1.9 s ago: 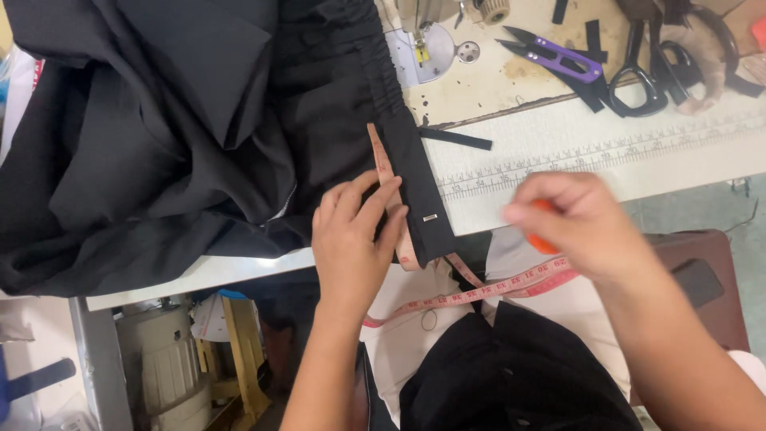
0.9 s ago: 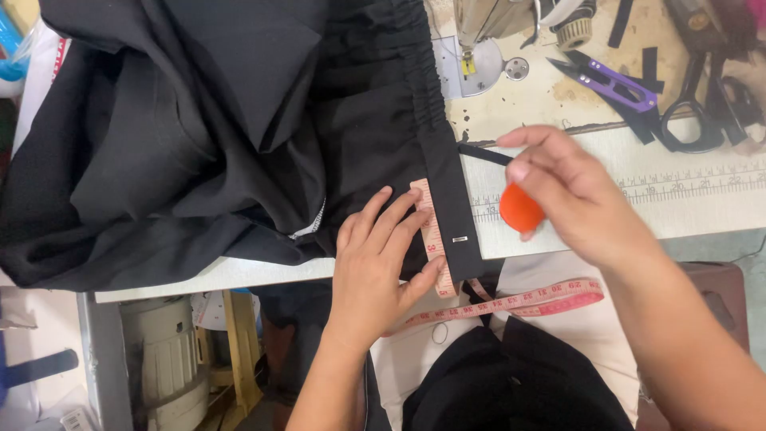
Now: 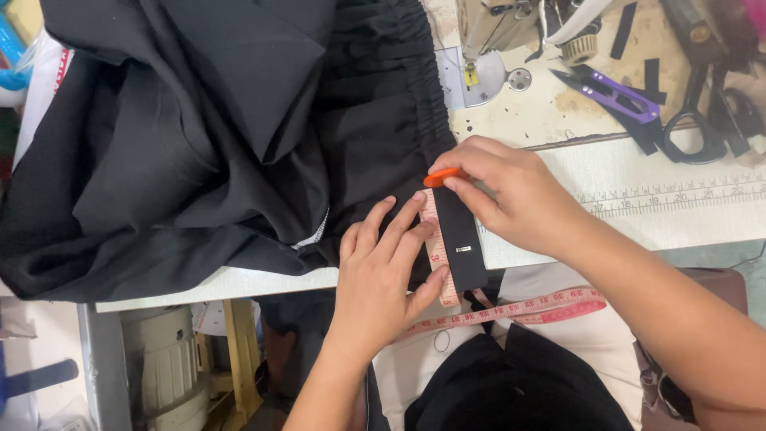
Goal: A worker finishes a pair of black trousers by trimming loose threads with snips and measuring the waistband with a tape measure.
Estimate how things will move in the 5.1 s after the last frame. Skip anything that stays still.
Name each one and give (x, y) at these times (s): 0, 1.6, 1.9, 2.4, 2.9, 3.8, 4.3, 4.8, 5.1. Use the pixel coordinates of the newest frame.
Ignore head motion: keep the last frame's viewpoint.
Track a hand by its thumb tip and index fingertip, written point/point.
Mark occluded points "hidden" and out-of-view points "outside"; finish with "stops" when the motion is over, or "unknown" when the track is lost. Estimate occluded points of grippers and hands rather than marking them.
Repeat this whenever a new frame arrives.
black trousers: (245, 150) hidden (221, 151) (269, 139) (257, 132) (230, 178) (209, 234) (271, 262) (233, 221)
pink tape measure: (439, 257) (447, 260) (450, 262) (451, 251) (455, 252) (430, 269) (366, 288) (513, 339) (480, 352)
orange tailor's chalk: (443, 177) (478, 261) (479, 263) (476, 256) (482, 262) (391, 167) (465, 264) (516, 330) (540, 361)
right hand: (450, 179)/(435, 176) (448, 262)/(464, 257) (450, 264)/(466, 259) (448, 256)/(460, 253) (450, 256)/(463, 256) (336, 180)/(337, 201) (260, 222)/(272, 226) outside (500, 380)/(492, 376)

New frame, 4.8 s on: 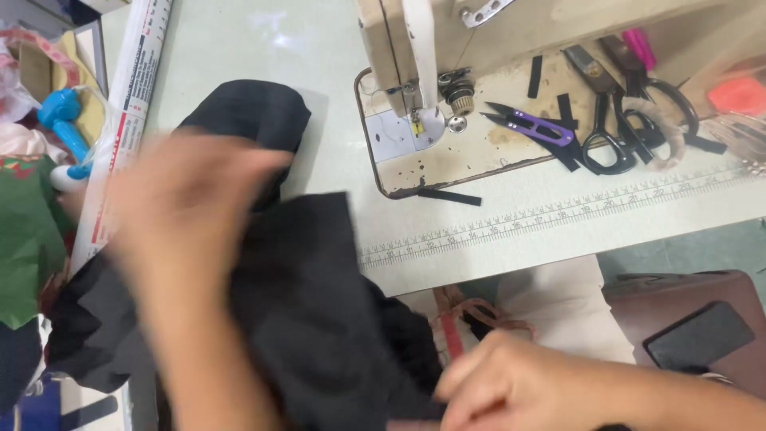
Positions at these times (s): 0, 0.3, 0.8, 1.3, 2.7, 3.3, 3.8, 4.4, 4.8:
black trousers: (263, 287) (234, 259) (235, 268) (242, 259) (242, 259) (242, 259) (242, 259) (252, 244) (235, 251)
pink tape measure: (452, 329) (451, 357) (489, 238) (390, 238) (403, 262) (399, 259) (443, 262) (399, 343) (399, 343)
orange tailor's chalk: (473, 330) (504, 359) (538, 291) (428, 261) (434, 224) (469, 262) (500, 296) outside (761, 203)
left hand: (250, 187)/(232, 176) (383, 209)/(366, 201) (362, 229)/(369, 211) (349, 225)/(362, 222) (406, 265)/(370, 208) (404, 263)/(369, 207) (355, 223)/(355, 198) (363, 230)/(375, 232) (320, 235)/(332, 229)
right hand: (451, 426)/(454, 425) (468, 378)/(465, 376) (500, 283)/(479, 266) (401, 261)/(399, 234) (442, 240)/(416, 205) (439, 257)/(412, 242) (466, 301)/(494, 307) outside (689, 122)/(696, 105)

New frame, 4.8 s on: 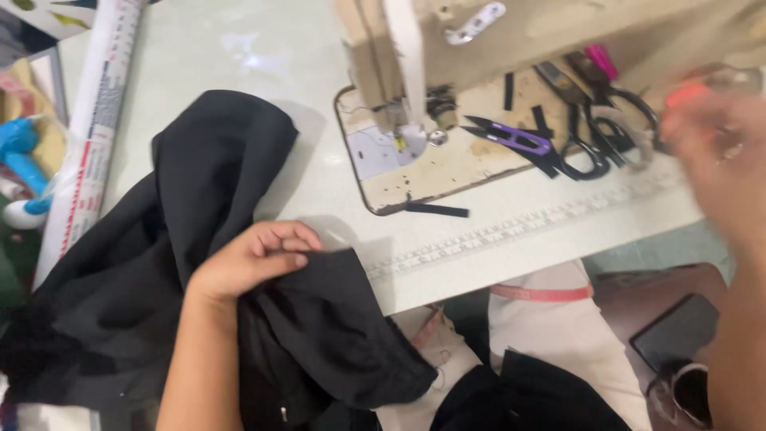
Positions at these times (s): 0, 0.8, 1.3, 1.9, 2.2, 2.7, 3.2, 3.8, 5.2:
black trousers: (215, 281) (209, 256) (214, 246) (101, 168) (207, 205) (217, 209) (208, 206) (213, 207) (219, 198)
orange tailor's chalk: (724, 203) (675, 128) stops
black fabric strip: (438, 211) (487, 159) (523, 121) (485, 164) (491, 154) hidden hidden hidden (424, 187)
purple thread snips: (512, 138) (512, 138) (533, 100) (535, 112) stops
left hand: (307, 260)/(319, 253) (255, 193)/(266, 185) (243, 191)/(228, 192) (280, 342)/(295, 338) (122, 299)/(17, 237) (213, 196)/(219, 134) (368, 188)/(360, 171) (355, 169)/(350, 137) (416, 264)/(390, 223)
right hand: (658, 129)/(662, 113) (464, 284)/(463, 287) (535, 131)/(525, 140) (505, 177)/(500, 169) (507, 189)/(487, 185) (344, 337)/(332, 310) (326, 299)/(322, 251) (335, 317)/(335, 294) (434, 197)/(426, 186)

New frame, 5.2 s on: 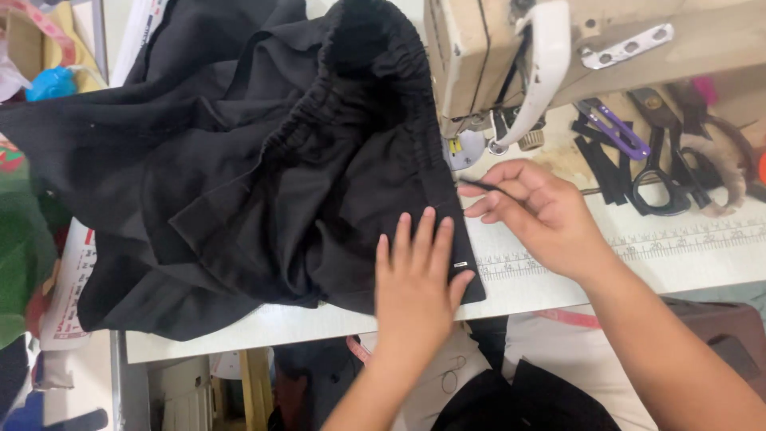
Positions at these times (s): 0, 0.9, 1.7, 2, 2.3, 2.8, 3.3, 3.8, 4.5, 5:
black fabric strip: (481, 187) (448, 210) (496, 190) (484, 183) (475, 191) (479, 200) (464, 202) (453, 205) (442, 201) (442, 197)
left hand: (461, 267)/(441, 220) (433, 218)/(441, 220) (452, 228)/(433, 209) (463, 240)/(449, 213) (464, 240)/(450, 213) (457, 240)/(457, 203) (459, 241)/(457, 206) (459, 243)/(459, 210) (426, 204)/(413, 195) (420, 202)/(416, 194)
right hand: (493, 200)/(486, 187) (463, 211)/(458, 207) (498, 184)/(494, 177) (479, 192)/(468, 173) (470, 194)/(467, 195) (481, 183)/(463, 180) (473, 201)/(465, 198) (473, 200)/(467, 198) (468, 200)/(465, 198) (460, 233)/(464, 197)

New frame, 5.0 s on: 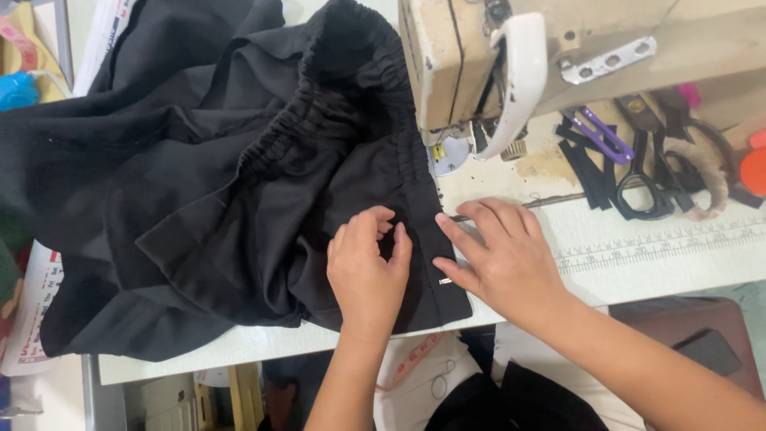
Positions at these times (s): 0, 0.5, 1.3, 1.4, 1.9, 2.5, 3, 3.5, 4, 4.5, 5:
black fabric strip: (419, 223) (429, 225) hidden hidden hidden (415, 222) (418, 210) (433, 209) (441, 210) hidden hidden
left hand: (397, 228)/(392, 220) (400, 231)/(424, 179) (378, 228)/(408, 184) (373, 228)/(404, 182) (379, 223)/(398, 220) (354, 207)/(385, 201) (394, 225)/(398, 201) (428, 216)/(430, 211) (431, 214)/(434, 209) (427, 207)/(421, 159) (431, 175)/(421, 128)
right hand: (438, 259)/(442, 222) (438, 260)/(444, 221) (433, 253)/(442, 211) (430, 250)/(440, 209) (434, 256)/(441, 216) (438, 255)/(445, 216) (438, 252)/(442, 205) (443, 251)/(445, 211) (448, 251)/(453, 212) (444, 247)/(449, 209) (444, 221)/(449, 179)

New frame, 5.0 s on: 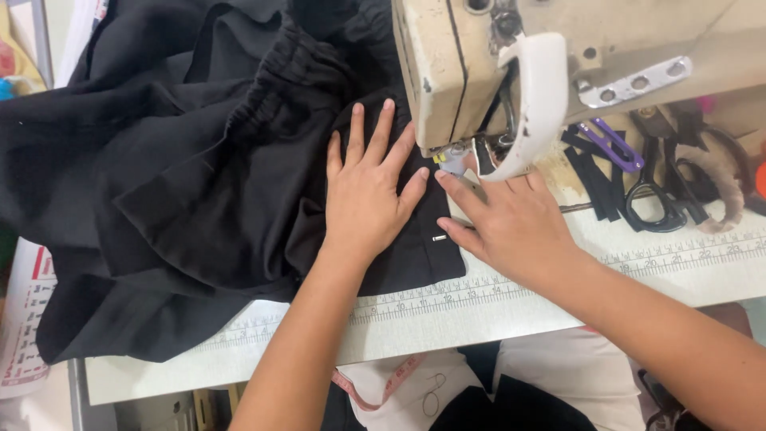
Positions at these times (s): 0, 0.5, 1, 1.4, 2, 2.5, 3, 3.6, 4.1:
black trousers: (233, 174) (234, 170) (222, 170) (217, 173) (230, 175) stops
left hand: (427, 170)/(416, 121) (420, 162)/(419, 115) (429, 172)/(412, 134) (431, 194)/(420, 157) (435, 196)/(421, 158) (438, 198)/(425, 159) stops
right hand: (441, 218)/(445, 175) (447, 210)/(442, 167) (585, 237)/(598, 197) (574, 236)/(582, 203) (721, 204)/(741, 168) outside outside/(756, 146) outside outside

